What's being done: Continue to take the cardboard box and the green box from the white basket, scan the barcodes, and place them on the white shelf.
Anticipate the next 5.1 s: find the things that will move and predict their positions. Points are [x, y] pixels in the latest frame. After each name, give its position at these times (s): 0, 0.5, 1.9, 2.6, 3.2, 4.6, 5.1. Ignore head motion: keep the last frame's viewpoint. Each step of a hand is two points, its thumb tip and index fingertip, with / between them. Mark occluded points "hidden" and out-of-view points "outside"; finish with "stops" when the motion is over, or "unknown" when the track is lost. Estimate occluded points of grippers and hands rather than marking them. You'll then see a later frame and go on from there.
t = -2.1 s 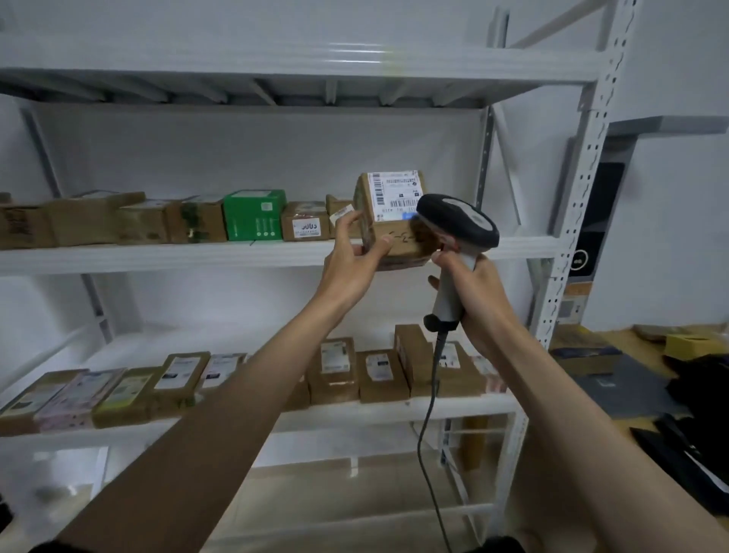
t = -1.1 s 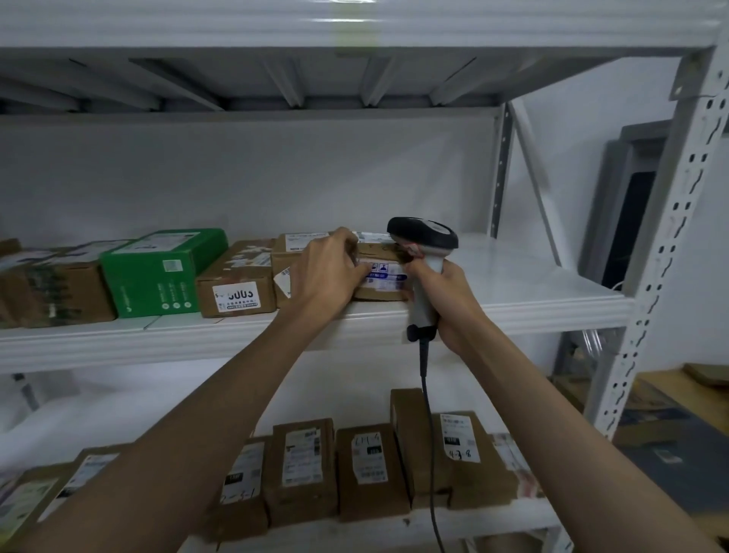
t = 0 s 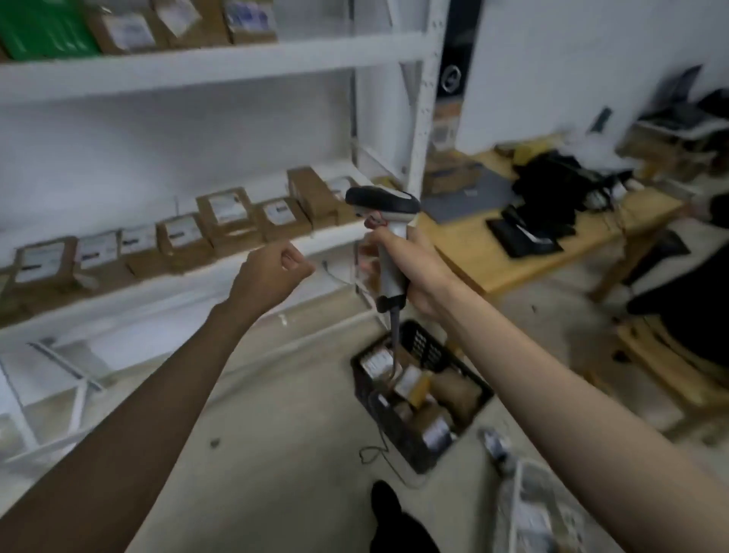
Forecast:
grey and black barcode scanner: [390, 230] [712, 473] outside outside [667, 441] [503, 210] [452, 68]
taped cardboard box with red-numbered sticker: hidden [668, 546] [555, 527] [630, 504] [621, 426] [283, 140] [320, 21]
left hand: [315, 265]/[303, 270] [588, 444]/[575, 446] [540, 549]/[536, 498] [641, 545]/[588, 487] [563, 439]/[546, 406] [297, 220]/[205, 150] [309, 82]/[255, 36]
right hand: [367, 236]/[366, 231] [684, 469]/[685, 457] outside [647, 547]/[638, 542] [646, 436]/[621, 417] [468, 229]/[468, 245] [422, 66]/[427, 48]

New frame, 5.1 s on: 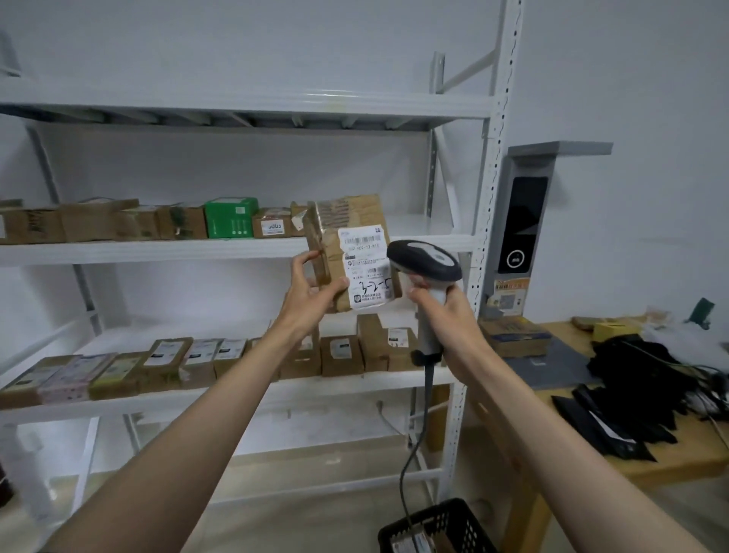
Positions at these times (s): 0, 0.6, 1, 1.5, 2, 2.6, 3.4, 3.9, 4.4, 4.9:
grey and black barcode scanner: [427, 287] [418, 203] [418, 200] [401, 202] [419, 227] [638, 545] outside outside outside outside
taped cardboard box with red-numbered sticker: [353, 253] [388, 188] [391, 199] [382, 215] stops
left hand: [345, 280]/[320, 254] [385, 197]/[374, 194] [393, 207]/[386, 196] [369, 213]/[364, 203] [393, 225]/[385, 218] [549, 482]/[541, 473] outside outside outside outside
right hand: [406, 285]/[412, 275] [405, 203]/[408, 199] [407, 198]/[407, 197] [393, 202]/[393, 202] [406, 226]/[408, 225] [607, 517]/[614, 519] outside outside outside outside

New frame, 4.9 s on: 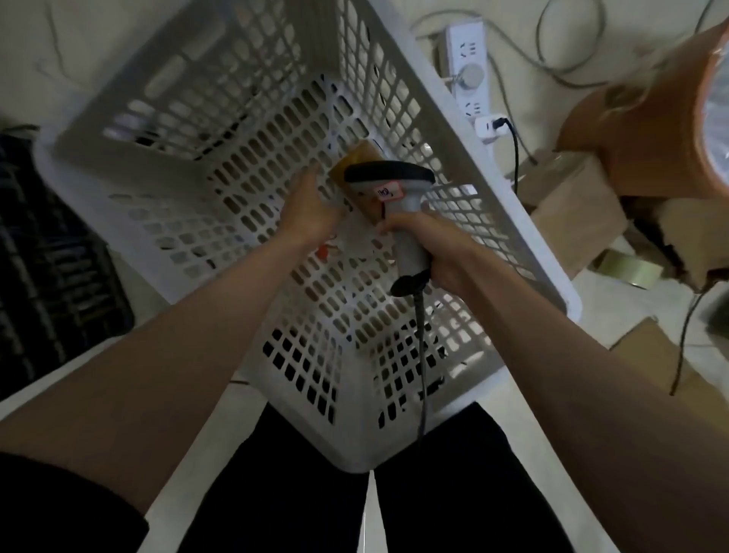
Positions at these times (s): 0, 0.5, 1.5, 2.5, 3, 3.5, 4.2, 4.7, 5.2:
small yellow-taped box: [358, 178] [361, 231] hidden hidden hidden hidden hidden hidden hidden
left hand: [344, 199]/[316, 161] [327, 201]/[317, 219] unknown

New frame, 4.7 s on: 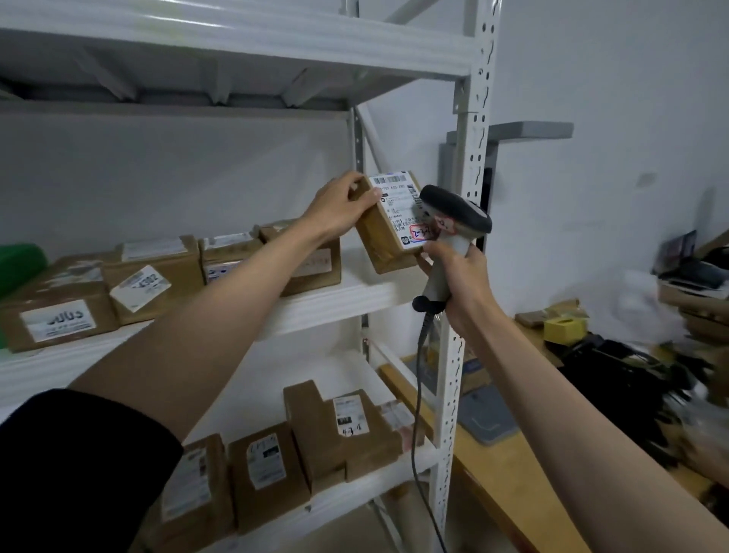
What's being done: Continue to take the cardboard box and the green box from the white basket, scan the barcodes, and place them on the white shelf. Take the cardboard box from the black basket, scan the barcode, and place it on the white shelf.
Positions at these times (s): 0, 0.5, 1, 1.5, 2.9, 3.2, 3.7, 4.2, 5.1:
grey and black barcode scanner: [451, 236] [401, 231] [419, 256] [531, 521] outside outside outside outside outside
small yellow-taped box: [394, 221] [364, 241] [360, 255] stops
left hand: [380, 187]/[370, 181] [342, 205]/[330, 207] [358, 223]/[352, 218] [440, 467]/[439, 468] outside outside outside outside outside/[310, 536]
right hand: [426, 250]/[430, 241] [386, 244]/[386, 236] [398, 271]/[399, 261] [498, 536]/[502, 509] outside outside outside outside outside

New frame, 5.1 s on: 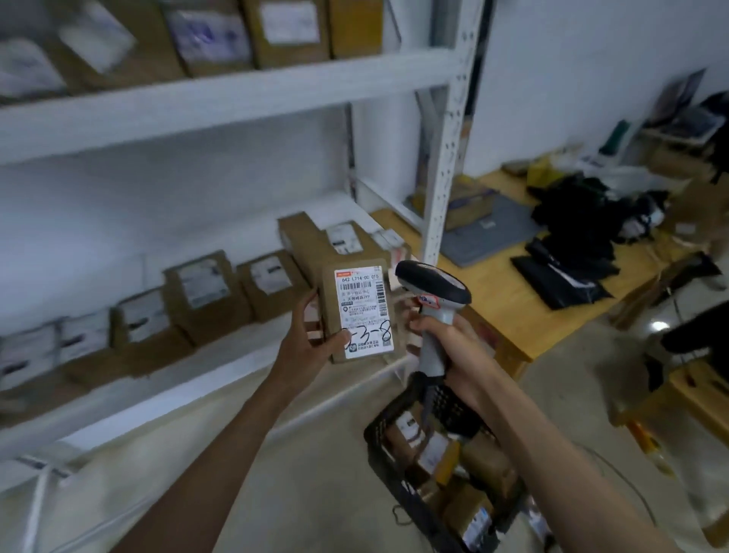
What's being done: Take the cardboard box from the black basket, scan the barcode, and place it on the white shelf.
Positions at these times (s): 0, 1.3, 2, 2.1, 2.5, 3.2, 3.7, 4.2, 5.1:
grey and black barcode scanner: [433, 311] [284, 137] outside outside outside outside [477, 21] [522, 261] [482, 454]
flat cardboard box marked 3-3-8: [359, 310] [165, 116] outside outside outside [416, 9] [418, 4] hidden hidden
left hand: [348, 332]/[319, 290] [173, 156]/[40, 58] outside outside outside [417, 3]/outside [431, 17]/outside [453, 261]/[450, 255] [434, 447]/[432, 443]
right hand: [406, 329]/[404, 312] [264, 182]/[256, 165] [490, 3]/outside outside outside [449, 14]/[449, 3] [451, 46]/[452, 26] [501, 266]/[499, 260] [469, 459]/[469, 454]

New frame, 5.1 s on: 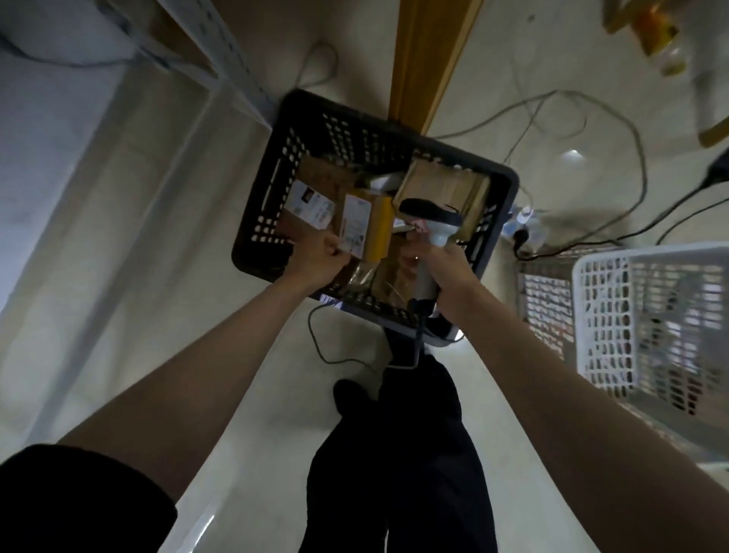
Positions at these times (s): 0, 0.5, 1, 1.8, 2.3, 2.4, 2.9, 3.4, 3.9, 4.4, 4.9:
grey and black barcode scanner: [429, 239] [382, 228] [391, 232] hidden hidden hidden hidden hidden hidden hidden hidden
yellow-sided cardboard box with large white label: [364, 226] [358, 226] [353, 238] hidden hidden hidden hidden hidden hidden hidden hidden
left hand: [344, 255]/[341, 247] [346, 235]/[330, 210] [348, 245]/[333, 232] unknown
right hand: [409, 257]/[406, 251] [366, 241]/[362, 229] [371, 251]/[369, 236] unknown

